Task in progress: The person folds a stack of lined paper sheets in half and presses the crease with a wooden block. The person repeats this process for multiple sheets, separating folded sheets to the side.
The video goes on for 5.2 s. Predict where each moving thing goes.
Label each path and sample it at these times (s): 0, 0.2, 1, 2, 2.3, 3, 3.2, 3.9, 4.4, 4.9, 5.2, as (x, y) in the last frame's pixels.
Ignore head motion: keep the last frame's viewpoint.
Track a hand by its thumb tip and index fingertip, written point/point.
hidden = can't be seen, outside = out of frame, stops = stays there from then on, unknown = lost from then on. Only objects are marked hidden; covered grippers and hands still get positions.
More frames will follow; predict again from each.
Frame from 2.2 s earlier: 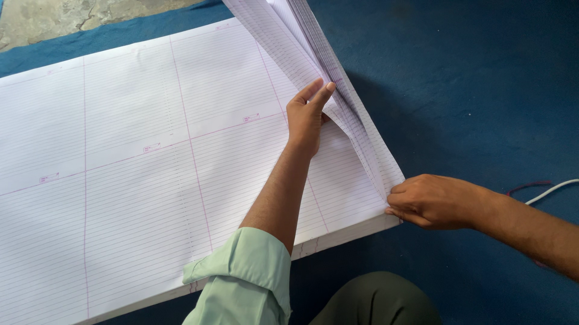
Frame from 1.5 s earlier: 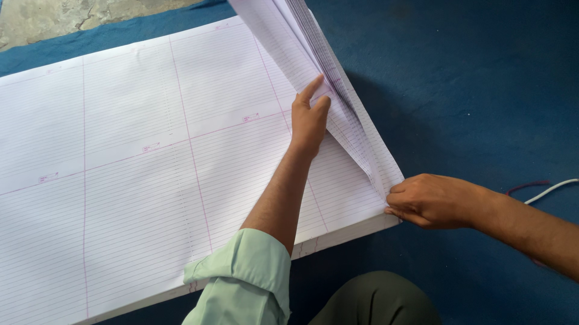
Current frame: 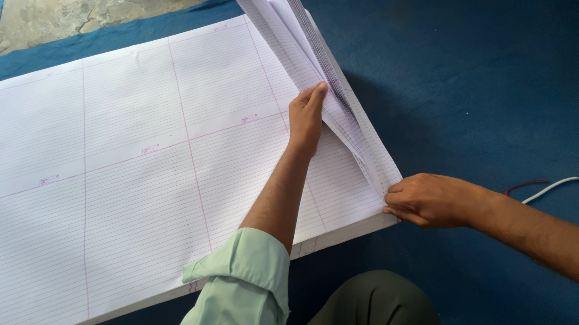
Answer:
bundle of lined paper sheets: (136, 157) (136, 158) (136, 157) (136, 159) (137, 158) (164, 149) (165, 150) (172, 150) (184, 144) (183, 149) (180, 153)
left hand: (324, 88)/(326, 85) (335, 89)/(325, 87) (335, 90)/(325, 86) (328, 91)/(329, 102) (327, 90)/(326, 103) (327, 92)/(297, 71) (323, 94)/(310, 78) (336, 96)/(336, 90) (353, 150)/(355, 146) (382, 229)/(380, 249) (274, 235)/(295, 234)
right hand: (387, 215)/(401, 217) (386, 215)/(401, 217) (386, 215)/(401, 217) (387, 217)/(413, 204) (358, 127)/(367, 137) (366, 107)/(362, 120) (365, 114)/(364, 122) (366, 116)/(365, 119) (367, 119)/(369, 127) (365, 121)/(365, 123) (364, 120)/(365, 121)

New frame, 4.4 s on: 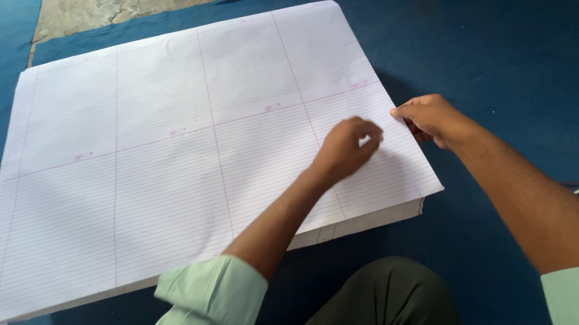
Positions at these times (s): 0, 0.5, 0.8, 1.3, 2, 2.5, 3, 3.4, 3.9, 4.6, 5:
bundle of lined paper sheets: (212, 126) (211, 131) (208, 135) (198, 140) (194, 139) (186, 140) (192, 136) (195, 136) (232, 126) (227, 130) (206, 139)
left hand: (378, 138)/(379, 134) (408, 210)/(402, 233) (300, 213)/(317, 216) (155, 257)/(172, 250) outside outside outside outside (17, 231)/(20, 236) (13, 237)/(15, 244) (16, 239)/outside
right hand: (392, 109)/(393, 117) (391, 109)/(390, 113) (391, 108)/(391, 110) (388, 116)/(390, 120) (383, 122)/(387, 125) (378, 105)/(388, 112) (385, 110)/(392, 111) (387, 117)/(397, 121) (425, 107)/(432, 113) (394, 89)/(406, 89) (295, 101)/(305, 98)

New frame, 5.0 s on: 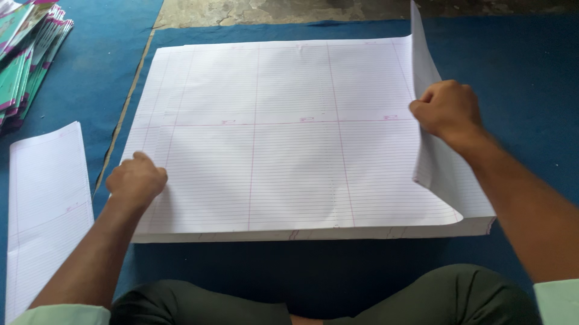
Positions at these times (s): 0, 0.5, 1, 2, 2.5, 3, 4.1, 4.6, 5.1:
bundle of lined paper sheets: (326, 125) (288, 124) (273, 125) (252, 126) (233, 131) (231, 130) (239, 129) stops
left hand: (159, 169)/(140, 166) (285, 135)/(284, 140) (284, 126)/(279, 128) (181, 135)/(173, 134) (154, 138)/(146, 140) (157, 141)/(147, 142) (159, 130)/(156, 126) (260, 143)/(261, 143) (162, 137)/(154, 135)
right hand: (415, 107)/(421, 108) (331, 131)/(338, 134) (276, 141)/(289, 144) (286, 135)/(309, 106) (273, 139)/(295, 110) (286, 120)/(301, 105) (289, 132)/(305, 106) stops

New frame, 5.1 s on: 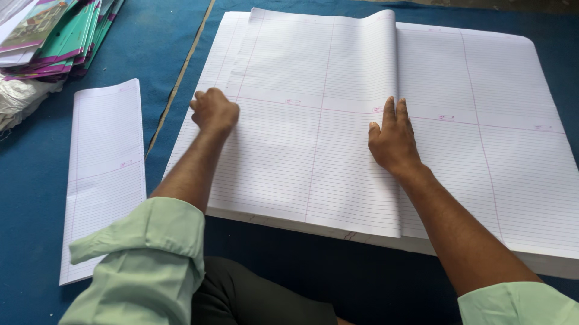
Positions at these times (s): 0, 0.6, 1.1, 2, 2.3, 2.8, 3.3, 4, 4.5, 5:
bundle of lined paper sheets: (313, 112) (314, 112) (313, 112) (310, 111) (318, 109) (324, 108) (333, 105) (341, 108) (340, 106) (336, 106)
left hand: (229, 109)/(222, 105) (219, 103)/(221, 103) (220, 104)/(220, 103) (344, 128)/(339, 131) (374, 129)/(363, 126) (363, 131)/(383, 103) (377, 134)/(395, 98) stops
right hand: (372, 124)/(395, 99) (375, 120)/(397, 99) (371, 123)/(395, 99) (370, 124)/(379, 104) (373, 123)/(382, 103) (400, 117)/(409, 104) (556, 136)/(550, 131) (578, 222)/outside (567, 212)/(562, 216) outside

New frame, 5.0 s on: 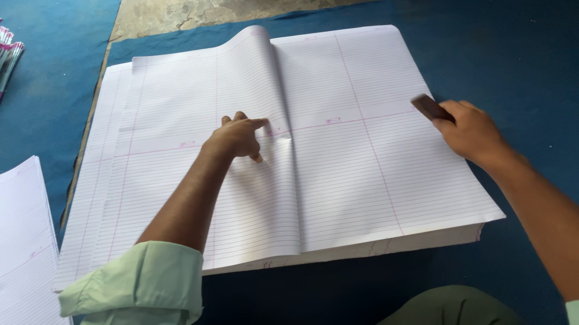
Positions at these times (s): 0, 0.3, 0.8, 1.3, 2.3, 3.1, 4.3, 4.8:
bundle of lined paper sheets: (208, 146) (205, 148) (202, 146) (200, 146) (199, 138) (200, 139) (201, 147) (200, 151)
dark wooden block: (441, 115) (353, 121) (286, 157) (280, 121) (272, 46) (268, 56) (294, 191) (302, 235)
left hand: (257, 162)/(267, 121) (255, 161)/(266, 121) (254, 164)/(261, 121) (252, 161)/(255, 122) (247, 155)/(251, 120) (249, 159)/(245, 127) (256, 165)/(246, 136) (256, 166)/(244, 139)
right hand: (436, 122)/(439, 115) (354, 124)/(350, 117) (289, 167)/(272, 148) (285, 129)/(269, 110) (272, 51)/(275, 33) (267, 63)/(264, 48) (298, 196)/(279, 184) (307, 239)/(288, 232)

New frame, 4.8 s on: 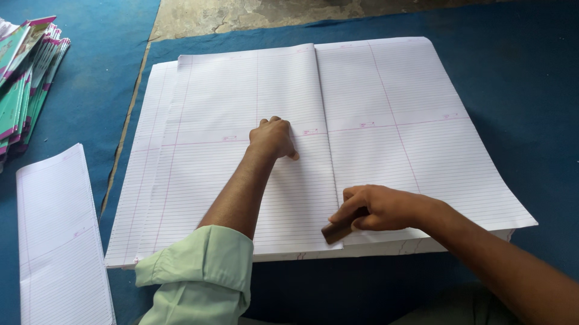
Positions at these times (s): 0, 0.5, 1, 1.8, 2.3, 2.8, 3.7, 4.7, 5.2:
bundle of lined paper sheets: (247, 144) (248, 144) (249, 144) (248, 147) (247, 145) (248, 145) (275, 144) (252, 147) (249, 148)
dark wooden block: (346, 226) (350, 232) (390, 159) (418, 155) stops
left hand: (298, 161)/(287, 136) (298, 161)/(287, 137) (298, 161)/(286, 137) (277, 147)/(266, 135) (172, 158)/(153, 154) (168, 163)/(158, 163) (215, 161)/(212, 162) (213, 157)/(207, 158) (212, 160)/(206, 158)
right hand: (352, 229)/(332, 222) (358, 236)/(336, 228) (385, 153)/(381, 137) (356, 141)/(370, 131) (315, 145)/(326, 149) (316, 139)/(328, 144) (327, 123)/(322, 116) (257, 157)/(269, 126) (249, 160)/(259, 128)

